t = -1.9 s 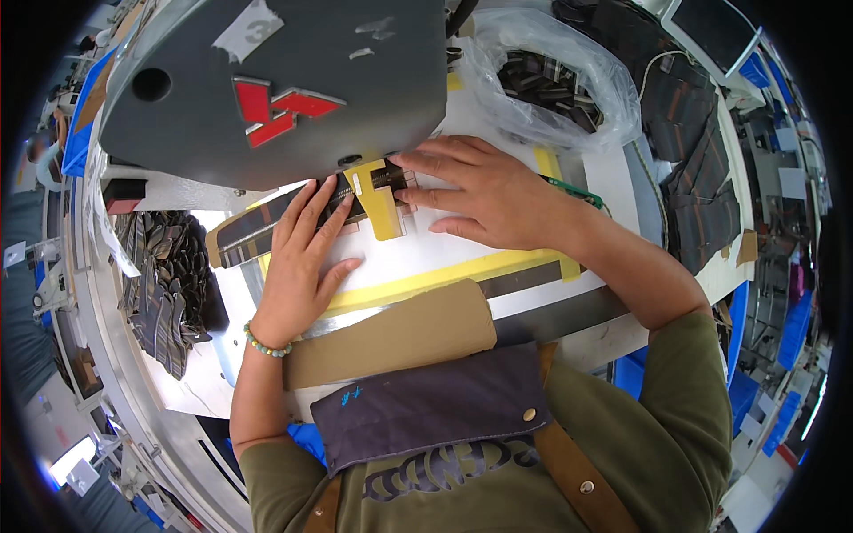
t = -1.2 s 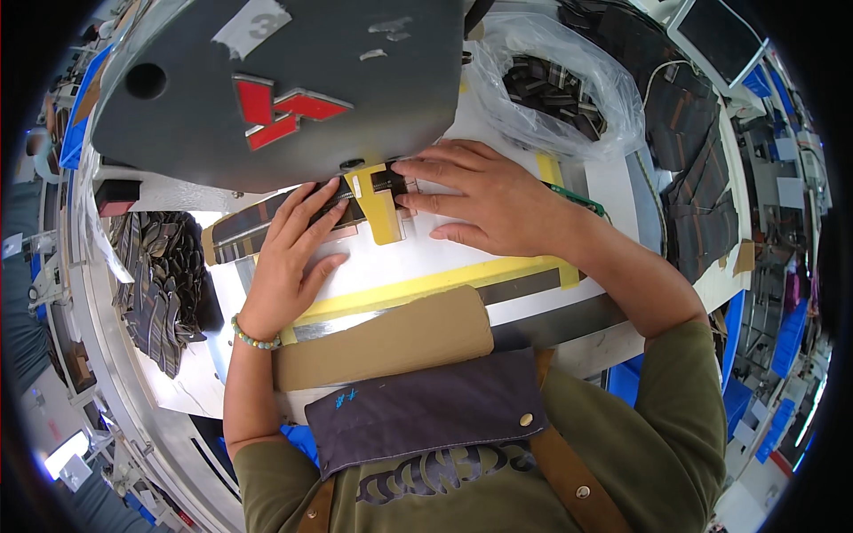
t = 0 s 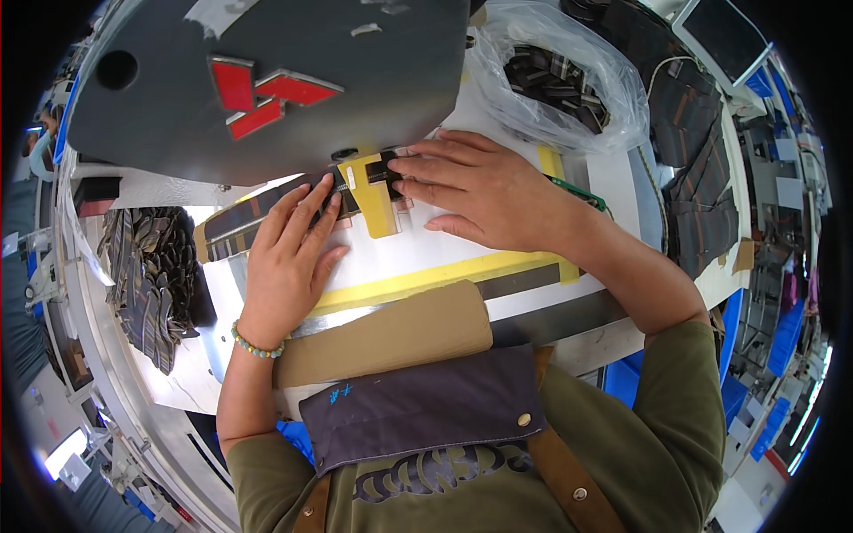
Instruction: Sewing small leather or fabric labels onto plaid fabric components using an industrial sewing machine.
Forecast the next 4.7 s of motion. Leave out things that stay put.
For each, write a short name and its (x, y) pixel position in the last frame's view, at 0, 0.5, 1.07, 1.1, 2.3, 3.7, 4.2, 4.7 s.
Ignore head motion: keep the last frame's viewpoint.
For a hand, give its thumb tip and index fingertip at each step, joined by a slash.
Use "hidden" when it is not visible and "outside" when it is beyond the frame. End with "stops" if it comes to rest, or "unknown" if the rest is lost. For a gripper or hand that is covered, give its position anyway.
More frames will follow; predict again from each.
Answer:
small dark folded fabric tab: hidden hidden hidden hidden hidden (533, 86) (411, 249) (371, 181)
left hand: (334, 253)/(333, 200) (333, 255)/(336, 197) (335, 256)/(336, 196) (335, 256)/(336, 196) (338, 256)/(335, 196) (341, 251)/(341, 213) (402, 256)/(394, 252) (355, 230)/(349, 204)
right hand: (428, 228)/(405, 189) (433, 228)/(409, 190) (435, 228)/(410, 188) (435, 228)/(411, 189) (437, 214)/(411, 178) (530, 115)/(529, 109) (428, 255)/(425, 242) (409, 186)/(397, 177)

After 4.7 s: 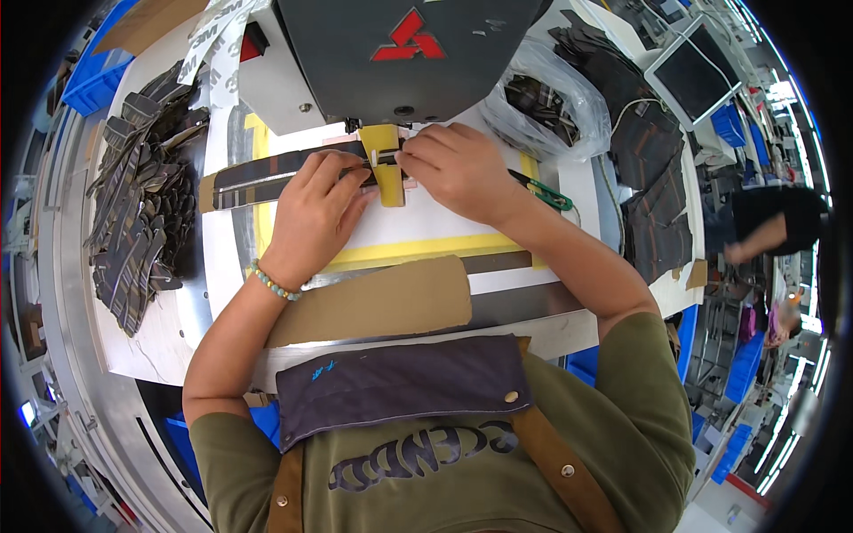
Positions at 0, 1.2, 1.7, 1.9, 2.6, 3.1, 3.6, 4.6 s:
striped fabric strap with tan tip: (273, 176) (278, 173) (283, 173) (283, 172) (281, 153) (294, 151) (278, 165) (292, 168)
small dark folded fabric tab: (388, 159) (395, 156) (402, 158) (405, 160) (413, 137) (413, 138) (399, 154) (399, 154)
left hand: (364, 201)/(366, 174) (392, 211)/(392, 159) (384, 212)/(388, 162) (381, 212)/(388, 163) (390, 183)/(395, 140) (383, 185)/(393, 139) (361, 198)/(373, 153) (354, 212)/(373, 178)
right hand: (416, 170)/(409, 160) (421, 209)/(411, 165) (419, 209)/(412, 169) (421, 200)/(419, 154) (429, 162)/(436, 119) (431, 170)/(433, 126) (553, 197)/(538, 179) (648, 231)/(648, 229)

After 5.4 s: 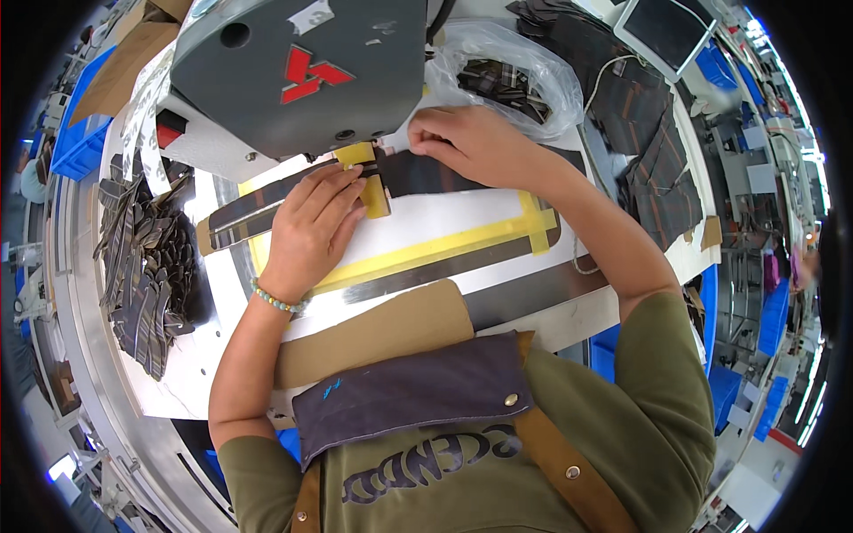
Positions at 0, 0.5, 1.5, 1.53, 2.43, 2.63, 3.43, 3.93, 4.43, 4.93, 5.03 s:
striped fabric strap with tan tip: (264, 208) (266, 205) (270, 205) (271, 204) (258, 206) (257, 205) (246, 187) (246, 187) (256, 207) stops
dark plaid fabric panel: (473, 172) (461, 152) (489, 138) (489, 139) (496, 134) (499, 133) (500, 120) (498, 122) (498, 144) (505, 146) (511, 143)
left hand: (358, 212)/(360, 183) (381, 227)/(385, 177) (378, 225)/(381, 179) (378, 226)/(382, 178) (338, 200)/(355, 170) (335, 202)/(355, 170) (320, 176)/(343, 145) (322, 173)/(339, 145) (339, 196)/(354, 163) (343, 201)/(351, 174) (343, 202)/(350, 175)
right hand: (422, 151)/(426, 145) (410, 138)/(412, 134) (420, 188)/(389, 180) (420, 188)/(389, 181) (425, 178)/(396, 183) (423, 176)/(396, 181) (407, 157)/(389, 151) (417, 144)/(398, 135) (408, 189)/(386, 154) (410, 172)/(394, 140) (415, 158)/(402, 126)

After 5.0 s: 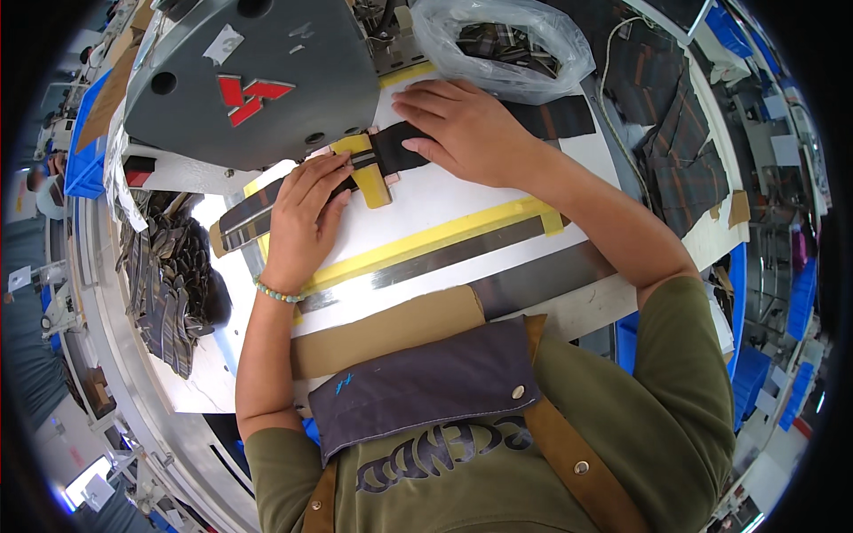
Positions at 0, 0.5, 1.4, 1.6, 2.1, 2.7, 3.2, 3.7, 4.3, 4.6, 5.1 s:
dark plaid fabric panel: (514, 120) (503, 119) (494, 119) stops
left hand: (345, 196)/(348, 169) (345, 198)/(350, 169) (359, 157)/(347, 172) (360, 158)/(348, 172) (376, 206)/(364, 172) (364, 195)/(359, 164) (374, 196)/(368, 162) (344, 196)/(329, 159) (355, 205)/(353, 154) (353, 206)/(352, 152) (356, 197)/(351, 147)
right hand: (414, 145)/(398, 113) (421, 177)/(393, 168) (412, 186)/(387, 167) (414, 189)/(389, 168) (413, 193)/(389, 168) (419, 180)/(386, 158) (417, 181)/(390, 161) (416, 180)/(392, 160) (416, 178)/(389, 159) (416, 177)/(390, 156) (418, 168)/(391, 150)

